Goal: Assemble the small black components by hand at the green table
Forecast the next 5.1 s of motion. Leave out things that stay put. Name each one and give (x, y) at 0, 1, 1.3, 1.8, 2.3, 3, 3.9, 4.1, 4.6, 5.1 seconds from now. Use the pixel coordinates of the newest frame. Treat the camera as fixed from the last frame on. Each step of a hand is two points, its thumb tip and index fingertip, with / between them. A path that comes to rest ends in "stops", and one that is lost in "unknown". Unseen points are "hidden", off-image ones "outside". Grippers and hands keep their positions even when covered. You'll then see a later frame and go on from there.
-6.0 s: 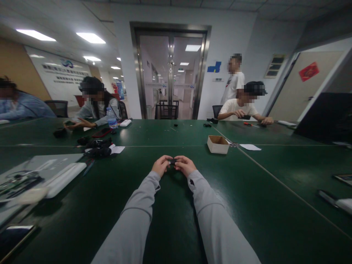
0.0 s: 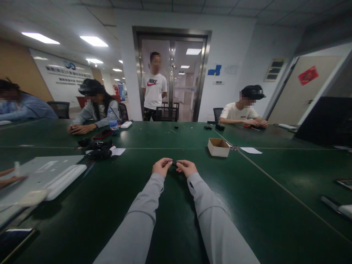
left hand: (171, 163)/(172, 160) (170, 159)/(170, 167) (171, 160)/(171, 158) (170, 162)/(171, 158) (170, 160)/(173, 160) (170, 159)/(170, 164) (171, 159)/(170, 162) (171, 162)/(170, 157) (171, 161)/(171, 161) (171, 160)/(170, 163)

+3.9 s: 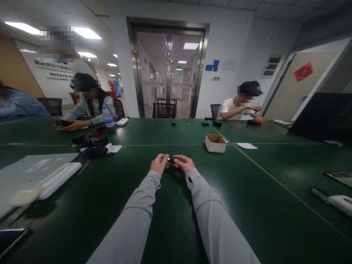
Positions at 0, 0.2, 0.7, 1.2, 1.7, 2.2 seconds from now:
left hand: (168, 155)/(168, 158) (168, 159)/(168, 153) (169, 157)/(168, 157) (168, 156)/(167, 160) (168, 155)/(166, 165) (171, 161)/(171, 156)

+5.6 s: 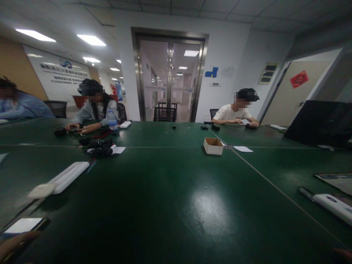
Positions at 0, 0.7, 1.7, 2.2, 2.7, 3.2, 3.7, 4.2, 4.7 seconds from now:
small black component with silver tip: hidden (140, 180) (166, 167) (172, 161) stops

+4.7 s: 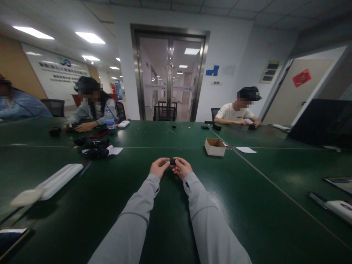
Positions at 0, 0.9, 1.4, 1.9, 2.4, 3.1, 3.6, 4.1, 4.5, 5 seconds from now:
left hand: (171, 163)/(169, 160) (167, 158)/(165, 169) (170, 165)/(169, 156) (170, 163)/(167, 161) (166, 158)/(165, 169) (170, 162)/(168, 163) (170, 162)/(168, 159) (170, 163)/(166, 157) (168, 162)/(167, 159) (168, 160)/(168, 160)

